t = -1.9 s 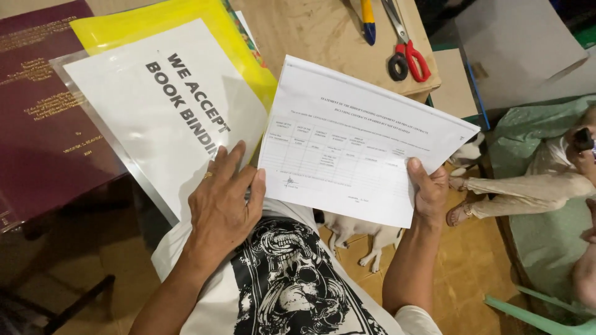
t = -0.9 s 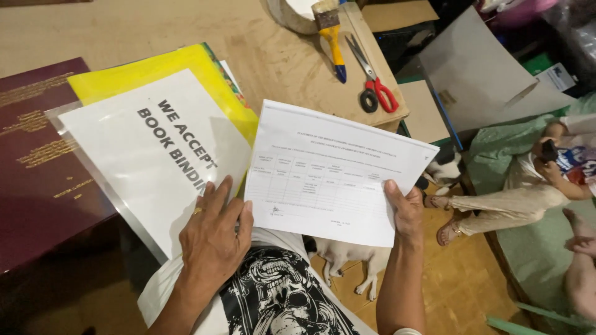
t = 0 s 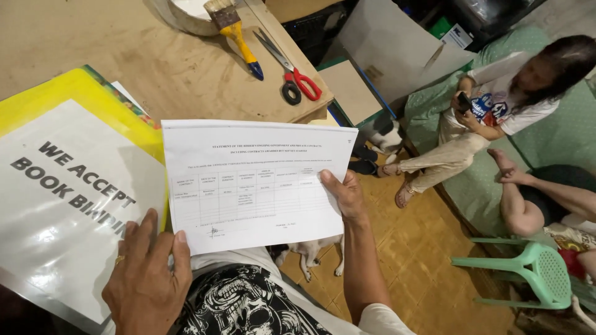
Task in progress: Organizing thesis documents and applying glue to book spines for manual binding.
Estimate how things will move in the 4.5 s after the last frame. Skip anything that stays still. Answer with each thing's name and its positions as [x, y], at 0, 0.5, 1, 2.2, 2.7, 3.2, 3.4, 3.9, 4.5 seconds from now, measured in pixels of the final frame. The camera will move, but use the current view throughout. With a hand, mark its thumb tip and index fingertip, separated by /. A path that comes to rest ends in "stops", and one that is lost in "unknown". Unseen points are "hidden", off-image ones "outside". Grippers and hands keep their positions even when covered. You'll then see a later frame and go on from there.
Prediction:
white printed table forms: [256, 181] [273, 173] [266, 177] [260, 182] [273, 173] [272, 174] [277, 169] [290, 143] [286, 146]
"We Accept Book Binding" sign: [70, 191] [70, 191] [70, 191] [70, 191] [70, 191] [70, 191] [62, 202] stops
yellow plastic folder: [84, 98] [84, 98] [84, 98] [84, 98] [84, 98] [84, 98] [74, 98] [92, 111] [84, 106]
left hand: [181, 239]/[170, 241] [224, 253]/[178, 219] [227, 265]/[179, 231] [222, 258]/[172, 242] [227, 256]/[176, 240] [227, 255]/[177, 237] [222, 259]/[175, 219] [182, 239]/[168, 211] [180, 233]/[166, 210]
right hand: [324, 174]/[314, 164] [330, 169]/[325, 152] [330, 173]/[322, 160] [338, 169]/[322, 159] [340, 166]/[328, 155] [338, 166]/[326, 154] [343, 163]/[334, 152] [328, 157]/[325, 154] [319, 159]/[318, 157]

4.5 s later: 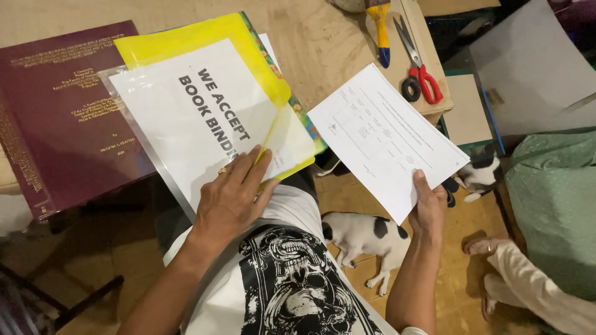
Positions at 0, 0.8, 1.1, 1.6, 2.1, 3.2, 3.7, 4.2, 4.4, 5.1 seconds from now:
white printed table forms: [386, 140] [400, 135] [393, 140] [378, 116] [304, 146] [261, 53] stops
"We Accept Book Binding" sign: [196, 121] [196, 119] [195, 118] [193, 119] [197, 101] [230, 118] [274, 151] [269, 153] [254, 172] [300, 132]
yellow plastic folder: [240, 47] [241, 45] [241, 47] [240, 56] [253, 57] [252, 61] [208, 88] [219, 103] [224, 98] [245, 32]
left hand: [274, 180]/[271, 156] [269, 178]/[270, 155] [271, 178]/[270, 155] [241, 161]/[251, 142] [246, 175]/[257, 159] [224, 184]/[228, 180] [264, 218]/[280, 224] [273, 221]/[291, 215] [257, 220]/[271, 194] [152, 147]/[165, 129]
right hand: [417, 164]/[415, 161] [441, 169]/[437, 166] [438, 168]/[431, 165] [426, 145]/[421, 151] [261, 165]/[258, 164] [286, 171]/[276, 174] [323, 190]/[318, 179] [314, 183]/[311, 167] [320, 191]/[316, 179] [366, 173]/[382, 193]

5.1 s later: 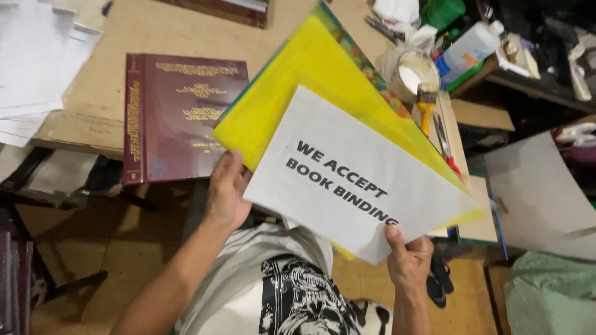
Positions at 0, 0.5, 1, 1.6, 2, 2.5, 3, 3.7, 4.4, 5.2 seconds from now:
"We Accept Book Binding" sign: [345, 179] [331, 151] [372, 183] [362, 126] stops
yellow plastic folder: [321, 93] [306, 104] [282, 163] [281, 151] [283, 152] [277, 151] [220, 160] [201, 164] [185, 159] [185, 159]
small white receipt slips: hidden hidden hidden hidden hidden hidden [286, 180] [284, 185] [306, 184] [290, 208]
left hand: [238, 153]/[248, 143] [249, 110]/[240, 103] [253, 91]/[252, 81] [288, 244]/[284, 198] [304, 249]/[292, 195] [293, 221]/[291, 202] [192, 215]/[187, 208] [158, 240]/[177, 274] [231, 136]/[228, 106] [253, 115]/[232, 87]
right hand: [392, 228]/[402, 251] [386, 199]/[376, 198] [408, 225]/[404, 219] [371, 203]/[365, 212] [353, 202]/[357, 226] [382, 193]/[362, 219] [300, 215]/[318, 195] [298, 176]/[310, 148] [315, 169]/[315, 164] [307, 185]/[294, 143]

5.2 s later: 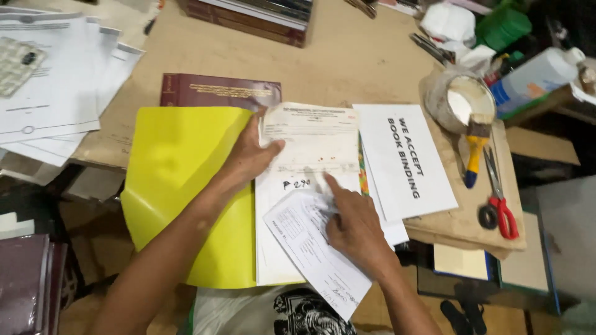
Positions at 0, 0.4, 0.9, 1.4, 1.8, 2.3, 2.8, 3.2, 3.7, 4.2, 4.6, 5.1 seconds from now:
small white receipt slips: [319, 249] [308, 223] [303, 234] [300, 233] [300, 232] [300, 234] [300, 236] [300, 234] [298, 239] [301, 263] [304, 258] [305, 253]
stained cream invoice: [310, 141] [305, 137] [308, 138] [309, 139] [309, 139] [306, 141] [302, 141] [301, 140] [298, 148] [302, 144] [310, 141] [312, 138]
left hand: [287, 148]/[268, 115] [282, 148]/[277, 122] [283, 137]/[284, 118] [267, 121]/[279, 117] [269, 120]/[277, 109] [267, 103]/[283, 105] [268, 103]/[285, 105] [282, 133]/[282, 107] [278, 136]/[279, 105] [278, 137]/[279, 102] [280, 134]/[279, 102] [280, 132]/[279, 104]
right hand: [338, 224]/[328, 177] [337, 196]/[335, 162] [317, 205]/[311, 182] [309, 211]/[303, 185] [307, 212]/[303, 186] [309, 212]/[305, 182] [310, 212]/[306, 187] [310, 211]/[306, 188] [313, 210]/[309, 188] [322, 230]/[324, 207] [316, 220]/[326, 220] [319, 218]/[324, 214]

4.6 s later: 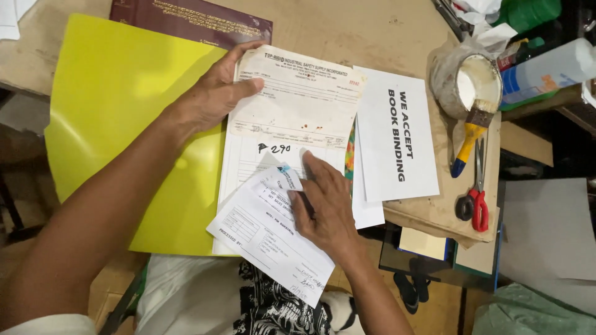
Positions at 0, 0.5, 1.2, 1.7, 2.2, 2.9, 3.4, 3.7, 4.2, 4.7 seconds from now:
small white receipt slips: [272, 233] [274, 226] [275, 224] [275, 221] [273, 225] [289, 220] [278, 224] [276, 224] [279, 217] [275, 216]
left hand: [263, 86]/[266, 44] [262, 83]/[265, 47] [261, 87]/[266, 50] [261, 81]/[265, 49] [255, 61]/[268, 50] [253, 56]/[266, 47] [246, 50]/[252, 42] [245, 47]/[253, 41] [243, 43]/[266, 54] [245, 45]/[265, 54]
right hand: [291, 192]/[303, 193] [295, 190]/[301, 186] [301, 186]/[307, 183] [297, 186]/[303, 182] [298, 187]/[310, 184] [298, 188]/[313, 154] [298, 188]/[309, 158] [299, 187]/[309, 158] [293, 174]/[298, 149] [294, 174]/[298, 150]

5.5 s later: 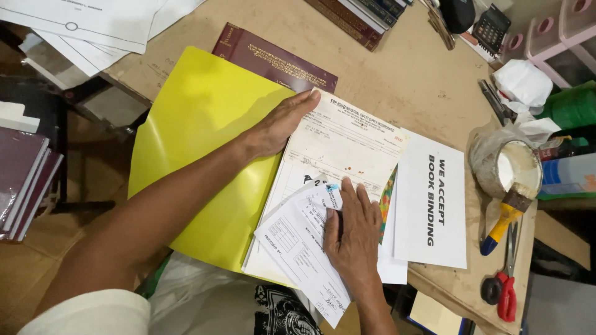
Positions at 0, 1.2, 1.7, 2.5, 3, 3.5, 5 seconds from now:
left hand: [320, 95]/[335, 107] [319, 95]/[332, 110] [317, 95]/[328, 101] [315, 95]/[321, 94] [321, 102]/[330, 105] [320, 102]/[330, 104] [328, 138]/[322, 89]

